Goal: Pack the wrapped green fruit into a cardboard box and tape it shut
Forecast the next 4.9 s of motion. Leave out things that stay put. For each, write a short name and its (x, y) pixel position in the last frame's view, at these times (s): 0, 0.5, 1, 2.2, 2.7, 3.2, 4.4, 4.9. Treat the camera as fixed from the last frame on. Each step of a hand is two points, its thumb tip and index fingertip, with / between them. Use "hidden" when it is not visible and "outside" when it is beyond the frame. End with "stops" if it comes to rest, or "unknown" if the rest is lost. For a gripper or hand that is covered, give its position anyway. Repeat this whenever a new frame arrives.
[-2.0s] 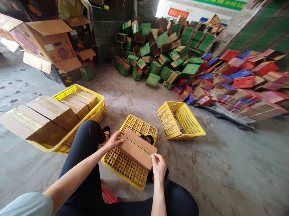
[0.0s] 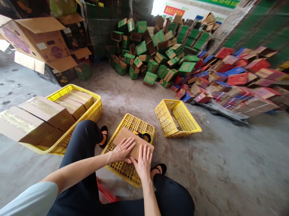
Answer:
left hand: (132, 163)/(136, 144) (129, 158)/(134, 141) (125, 152)/(131, 138) (127, 135)/(124, 129) stops
right hand: (131, 156)/(141, 145) (133, 154)/(142, 144) (130, 154)/(139, 139) (137, 144)/(143, 136) unknown

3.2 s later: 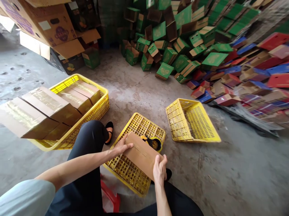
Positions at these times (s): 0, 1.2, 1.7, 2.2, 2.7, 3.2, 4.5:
yellow tape dispenser: (153, 143) hidden hidden (156, 135) (148, 147) stops

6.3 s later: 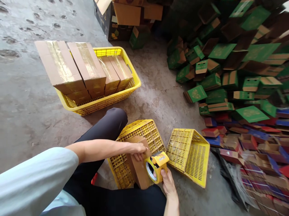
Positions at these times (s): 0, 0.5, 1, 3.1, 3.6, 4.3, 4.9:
yellow tape dispenser: (157, 167) (158, 169) (161, 172) (162, 178) (159, 178) stops
left hand: (152, 151)/(147, 155) (153, 152)/(150, 154) (149, 158)/(152, 156) (156, 171)/(152, 167) (151, 169)/(148, 168) (156, 164)/(156, 158) (149, 164)/(148, 161)
right hand: (162, 169)/(156, 170) (164, 173)/(158, 174) (172, 175)/(160, 178) (170, 172)/(158, 172) (171, 181)/(157, 178) (167, 179)/(154, 176) (168, 181)/(153, 173)

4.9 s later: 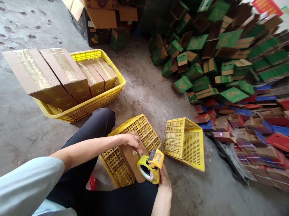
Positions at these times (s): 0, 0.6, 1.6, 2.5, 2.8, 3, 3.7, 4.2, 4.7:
yellow tape dispenser: (151, 166) (153, 167) (150, 161) (147, 159) (146, 159) (145, 159) (145, 161) (142, 158) (142, 158)
left hand: (141, 154)/(140, 152) (140, 154)/(142, 151) (141, 144)/(139, 146) (138, 141)/(137, 142) (137, 140)/(136, 141) (137, 139)/(135, 140) (127, 124)/(125, 125) (123, 124)/(121, 125) (123, 127)/(122, 128)
right hand: (160, 166)/(147, 163) (163, 169)/(152, 167) (156, 160)/(149, 164) (148, 158)/(147, 166) (147, 156)/(146, 163) (145, 156)/(145, 163) (144, 155)/(145, 165) (141, 153)/(142, 161) (142, 154)/(143, 161)

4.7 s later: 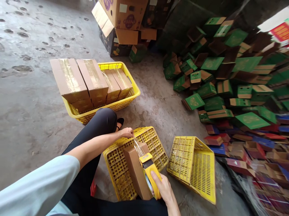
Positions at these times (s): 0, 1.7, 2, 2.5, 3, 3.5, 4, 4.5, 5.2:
small brown cardboard box: (140, 170) (141, 170) (142, 172) (143, 176) (142, 175) (143, 177) stops
yellow tape dispenser: (150, 175) (151, 175) (152, 176) (153, 179) (153, 183) (156, 190) (156, 191) (156, 190) (158, 197)
left hand: (132, 137)/(131, 138) (140, 146)/(141, 143) (145, 152)/(150, 150) (146, 155)/(151, 151) (144, 157)/(151, 153) (145, 158)/(151, 153) (133, 174)/(146, 165) (132, 177)/(147, 164) (131, 178)/(147, 164)
right hand: (151, 170)/(151, 179) (151, 171)/(152, 180) (152, 172)/(150, 178) (152, 174)/(152, 182) (153, 180)/(153, 189) (157, 187)/(155, 195) (156, 188)/(156, 197) (155, 187)/(154, 194) (157, 191)/(156, 201)

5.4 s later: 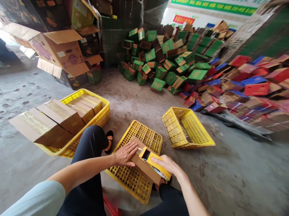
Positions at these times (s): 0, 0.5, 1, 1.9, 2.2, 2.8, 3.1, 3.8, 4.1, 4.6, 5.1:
small brown cardboard box: (146, 160) (145, 161) (146, 161) (146, 161) (146, 161) (145, 162) (145, 162) (144, 163) (145, 163) (143, 158) (141, 153)
yellow tape dispenser: (155, 163) (154, 165) (160, 169) (161, 170) (167, 176) (167, 179) (167, 180) (171, 184) (172, 185) (171, 183) (166, 179)
left hand: (135, 168)/(139, 148) (137, 173)/(143, 150) (137, 173)/(142, 150) (141, 179)/(146, 154) (140, 179)/(146, 154) (142, 185)/(152, 162) (141, 184)/(151, 162) (147, 190)/(157, 167) (146, 189)/(156, 167) (142, 177)/(153, 163) (144, 179)/(155, 161)
right hand: (152, 158)/(157, 167) (151, 160)/(155, 168) (155, 163)/(161, 171) (156, 165)/(161, 171) (161, 170)/(167, 178) (165, 175)/(170, 182) (165, 176)/(171, 184) (168, 180)/(174, 189) (169, 180)/(175, 190) (169, 178)/(172, 188) (165, 173)/(168, 184)

